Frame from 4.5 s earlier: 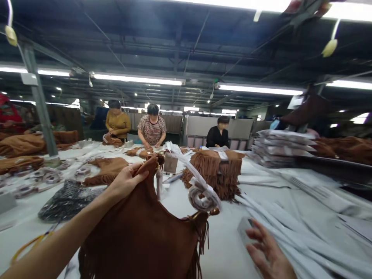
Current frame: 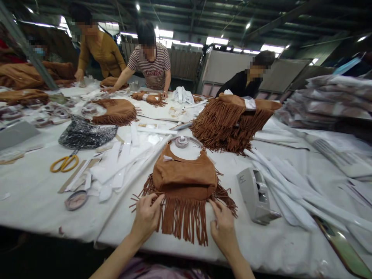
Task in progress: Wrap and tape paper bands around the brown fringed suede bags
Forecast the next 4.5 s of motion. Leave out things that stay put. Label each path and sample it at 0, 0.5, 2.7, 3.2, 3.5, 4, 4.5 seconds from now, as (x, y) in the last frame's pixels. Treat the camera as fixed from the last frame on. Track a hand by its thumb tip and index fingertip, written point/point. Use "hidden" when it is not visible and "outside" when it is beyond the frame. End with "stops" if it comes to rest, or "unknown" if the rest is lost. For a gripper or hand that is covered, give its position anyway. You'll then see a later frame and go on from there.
brown fringed suede bag: (185, 180) (185, 181) (184, 171) (184, 171) (184, 171) (186, 179) (185, 177)
translucent white paper band: hidden hidden hidden (141, 160) (140, 162) (139, 169) (171, 206)
left hand: (156, 205)/(162, 193) (175, 208)/(184, 202) (82, 198)/(80, 193) (122, 184)/(124, 179) (128, 178)/(130, 184) (125, 180)/(125, 183) (152, 251)/(155, 249)
right hand: (217, 218)/(211, 200) (193, 215)/(182, 204) unknown

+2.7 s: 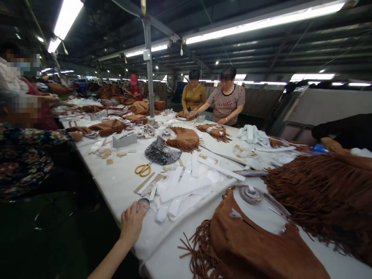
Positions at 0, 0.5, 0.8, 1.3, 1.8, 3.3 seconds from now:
brown fringed suede bag: (259, 250) (259, 250) (259, 250) (264, 273) outside (255, 263)
translucent white paper band: hidden (198, 200) (197, 202) (194, 208) outside outside
left hand: (142, 210)/(142, 203) (176, 217)/(177, 212) (182, 214)/(180, 221) (178, 213)/(175, 215) outside (224, 275)/(235, 277)

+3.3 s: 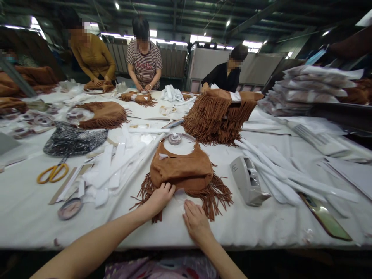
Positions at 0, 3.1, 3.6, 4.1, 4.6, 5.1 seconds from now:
brown fringed suede bag: (182, 172) (183, 179) (183, 178) (184, 181) (182, 181) (180, 178)
translucent white paper band: (179, 200) (184, 190) (184, 190) (184, 213) (186, 226) (186, 226)
left hand: (166, 192)/(173, 187) (179, 151)/(176, 154) (179, 152)/(176, 154) (179, 150)/(177, 152) (179, 151)/(177, 148) (188, 189)/(186, 172)

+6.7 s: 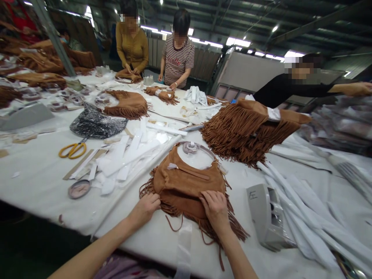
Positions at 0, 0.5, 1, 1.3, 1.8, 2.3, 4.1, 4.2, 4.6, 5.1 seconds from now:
brown fringed suede bag: (187, 192) (188, 191) (189, 194) (189, 193) (192, 192) (192, 190) (195, 190) (196, 188) stops
left hand: (160, 204)/(159, 207) (148, 217)/(150, 220) (149, 222)/(151, 224) (158, 215)/(159, 207) (157, 169)/(156, 175) (161, 167)/(161, 172) (176, 182)/(171, 175) unknown
right hand: (203, 197)/(201, 192) (204, 197)/(202, 194) (208, 199)/(206, 195) (211, 206)/(219, 195) (226, 197)/(222, 206) (222, 190)/(217, 197) (172, 174)/(174, 176) (173, 175)/(174, 174) (172, 177)/(173, 174) (176, 177)/(177, 171)

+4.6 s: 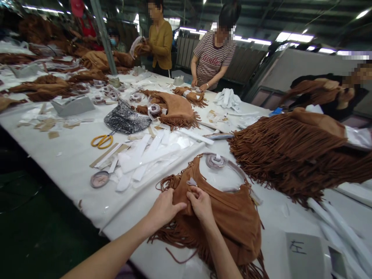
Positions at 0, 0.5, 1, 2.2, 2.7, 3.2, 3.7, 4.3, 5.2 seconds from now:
brown fringed suede bag: (216, 217) (216, 217) (214, 217) (211, 222) (212, 222) (213, 224) (205, 221) (200, 221) (198, 224)
left hand: (182, 200)/(176, 196) (193, 201)/(189, 195) (185, 199)/(178, 188) (179, 191)/(175, 199) (180, 191)/(176, 193) (177, 192)/(171, 196) (174, 190)/(173, 193) (171, 182)/(169, 186) (165, 185)/(164, 186)
right hand: (187, 192)/(188, 188) (192, 194)/(194, 186) (200, 196)/(200, 190) (174, 213)/(181, 208) (175, 216)/(180, 210) (178, 208)/(179, 211) (277, 251)/(267, 250) (254, 245)/(246, 243) (254, 254)/(259, 246)

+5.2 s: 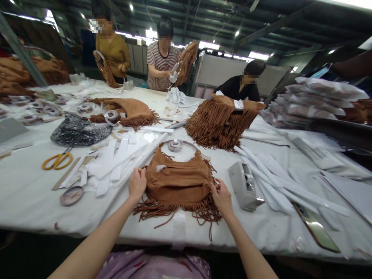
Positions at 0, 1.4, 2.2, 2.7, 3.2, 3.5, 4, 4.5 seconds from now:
left hand: (145, 169)/(145, 172) (189, 173)/(182, 177) (190, 173)/(181, 178) (190, 174)/(182, 178) (196, 179)/(193, 178) (204, 186)/(197, 186) (205, 183)/(193, 185) (188, 190)/(185, 189)
right hand: (212, 182)/(214, 178) (198, 180)/(200, 175) (200, 189)/(202, 182) (200, 184)/(202, 187) (205, 176)/(204, 185) (209, 178)/(206, 185) (194, 195)/(200, 187) (193, 209)/(200, 203)

